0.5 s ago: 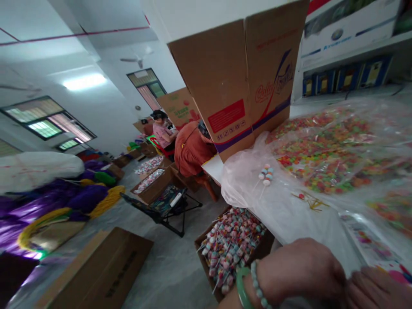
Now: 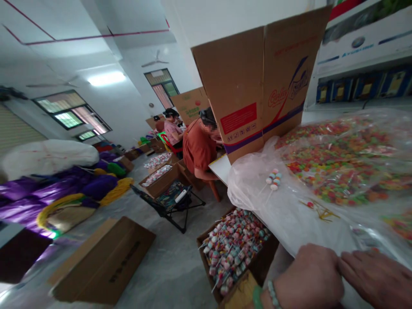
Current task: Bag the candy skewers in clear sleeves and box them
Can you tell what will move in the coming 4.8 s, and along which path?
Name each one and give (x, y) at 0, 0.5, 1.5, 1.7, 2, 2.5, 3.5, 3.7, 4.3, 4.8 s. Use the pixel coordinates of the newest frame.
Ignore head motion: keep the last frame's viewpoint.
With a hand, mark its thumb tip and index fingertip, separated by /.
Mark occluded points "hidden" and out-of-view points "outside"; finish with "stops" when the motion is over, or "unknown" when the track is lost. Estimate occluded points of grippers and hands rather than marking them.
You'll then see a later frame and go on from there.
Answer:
wrapped marshmallow candy skewer: hidden (342, 231) (356, 281) (385, 285) outside hidden hidden hidden hidden hidden
clear sleeve with colorful print: (373, 239) (373, 239) (373, 239) (373, 239) (373, 239) (373, 239) (373, 239) outside (331, 235) (267, 215)
left hand: (334, 278)/(342, 282) (330, 247)/(340, 247) (364, 278)/(354, 273) (378, 265)/(361, 252) (355, 248)/(343, 243) (347, 259)/(341, 256) (374, 275)/(377, 281) (361, 265)/(364, 270) (328, 230)/(330, 230) (266, 208)/(265, 209)

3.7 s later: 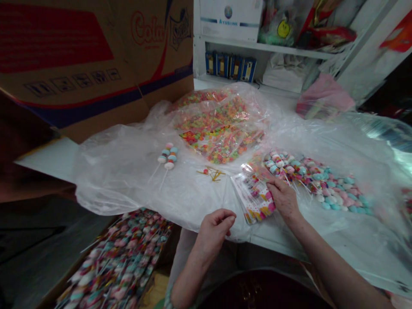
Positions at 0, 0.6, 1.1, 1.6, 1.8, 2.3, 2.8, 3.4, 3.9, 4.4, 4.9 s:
pastel marshmallow candy skewer: (165, 154) (165, 154) (165, 154) (176, 160) (172, 160) (173, 157) (208, 183) (231, 197) (240, 197) (246, 187) (240, 178)
clear sleeve with colorful print: (257, 187) (217, 206) (155, 217) (155, 218) (165, 221) (170, 220) (162, 205) (185, 199) (193, 201) (207, 199) (237, 208)
left hand: (236, 218)/(238, 219) (214, 204)/(216, 201) (149, 211)/(151, 211) (156, 208)/(158, 210) (168, 213)/(171, 218) (170, 212)/(174, 212) (163, 202)/(162, 204) (191, 194)/(196, 195) (209, 196)/(210, 197) (212, 194)/(211, 199) (249, 203)/(248, 205)
right hand: (269, 186)/(264, 187) (217, 200)/(221, 209) (147, 181)/(152, 183) (189, 174)/(186, 173) (182, 172)/(182, 175) (180, 161)/(178, 163) (234, 202)/(234, 205) (267, 218)/(263, 224) (274, 218)/(272, 225) (277, 219)/(276, 226) (260, 211)/(258, 214)

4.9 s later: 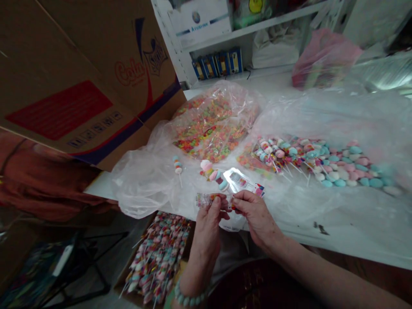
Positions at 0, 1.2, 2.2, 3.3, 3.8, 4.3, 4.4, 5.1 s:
pastel marshmallow candy skewer: (214, 175) (209, 208) (212, 214) (214, 199) (213, 203) (209, 208) (209, 209) (213, 211)
clear sleeve with colorful print: (216, 202) (173, 206) (180, 207) (183, 206) (185, 205) (181, 206) (180, 208) (184, 207)
left hand: (219, 196)/(224, 198) (173, 201)/(175, 204) (186, 201)/(192, 204) (184, 202)/(186, 207) (186, 202)/(191, 203) (181, 202)/(189, 201) (180, 200)/(187, 202) (191, 200)/(197, 202)
right hand: (231, 202)/(232, 205) (249, 216)/(239, 217) (246, 213)/(246, 218) (244, 213)/(246, 218) (243, 214)/(245, 220) (249, 221)/(236, 221) (249, 221)/(237, 221) (241, 223)/(245, 223)

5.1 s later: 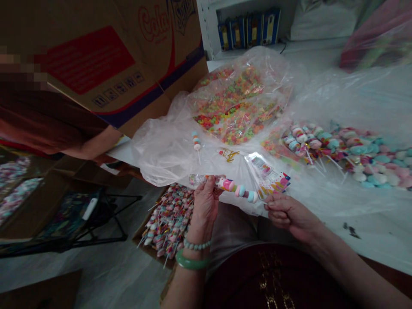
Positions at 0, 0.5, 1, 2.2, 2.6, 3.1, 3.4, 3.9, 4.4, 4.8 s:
pastel marshmallow candy skewer: (239, 191) (237, 189) (238, 190) (248, 220) (240, 228) (237, 207) (244, 194) (252, 189) (251, 191) (249, 194)
clear sleeve with colorful print: (206, 181) (212, 174) (214, 175) (229, 192) (209, 191) (194, 190) (212, 181) (212, 180) (215, 179) (212, 182)
left hand: (215, 176)/(219, 179) (222, 174)/(229, 175) (220, 173)/(233, 176) (231, 188)/(240, 189) (215, 191)/(217, 189) (200, 185)/(199, 187) (219, 178)/(223, 182) (212, 181)/(216, 180) (214, 182)/(219, 179) (216, 183)/(218, 182)
right hand: (267, 207)/(268, 208) (263, 206)/(262, 214) (258, 210)/(259, 215) (260, 231)/(256, 228) (243, 233)/(249, 237) (254, 224)/(254, 231) (262, 210)/(257, 215) (272, 206)/(266, 210) stops

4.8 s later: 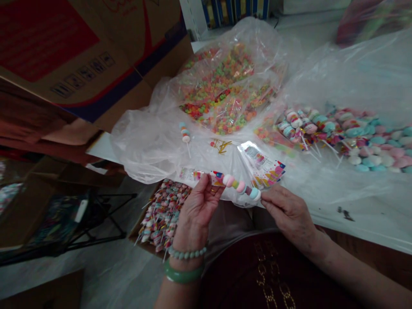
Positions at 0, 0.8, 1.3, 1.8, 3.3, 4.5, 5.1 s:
pastel marshmallow candy skewer: (241, 187) (241, 193) (240, 194) (237, 195) (224, 183) (209, 162) (229, 138)
clear sleeve with colorful print: (202, 177) (208, 182) (205, 183) (210, 183) (204, 174) (186, 149) (215, 130)
left hand: (207, 177)/(208, 176) (219, 179)/(218, 182) (220, 179)/(217, 183) (215, 175)/(218, 182) (212, 172)/(216, 173) (199, 147)/(207, 154) (217, 121)/(221, 127)
right hand: (265, 200)/(257, 202) (263, 205)/(256, 209) (260, 207)/(260, 212) (255, 207)/(255, 211) (250, 198)/(245, 204) (230, 178)/(226, 183) (247, 156)/(241, 161)

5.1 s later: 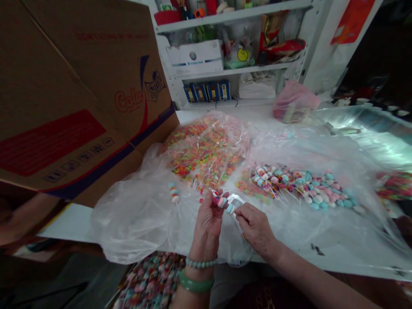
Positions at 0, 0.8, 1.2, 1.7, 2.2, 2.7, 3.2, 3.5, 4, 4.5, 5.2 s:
pastel marshmallow candy skewer: (223, 203) (227, 188) (224, 189) (220, 191) (220, 191) (216, 192) (216, 192) (215, 192) (212, 192) (214, 192) (215, 191)
clear sleeve with colorful print: (211, 197) (210, 176) (210, 181) (203, 188) (208, 187) (206, 187) (206, 188) (205, 186) (204, 188) (206, 188) (208, 186)
left hand: (212, 189)/(215, 193) (218, 175)/(220, 174) (218, 178)/(221, 180) (216, 183)/(213, 184) (215, 182)/(215, 185) (216, 184)/(214, 183) (213, 185)/(216, 187) (214, 185)/(219, 189) (212, 187)/(218, 190) (208, 184)/(216, 186) (217, 199)/(215, 195)
right hand: (239, 216)/(235, 221) (242, 202)/(241, 203) (236, 201)/(238, 206) (237, 199)/(233, 203) (233, 201)/(233, 204) (233, 204)/(229, 208) (229, 201)/(228, 203) stops

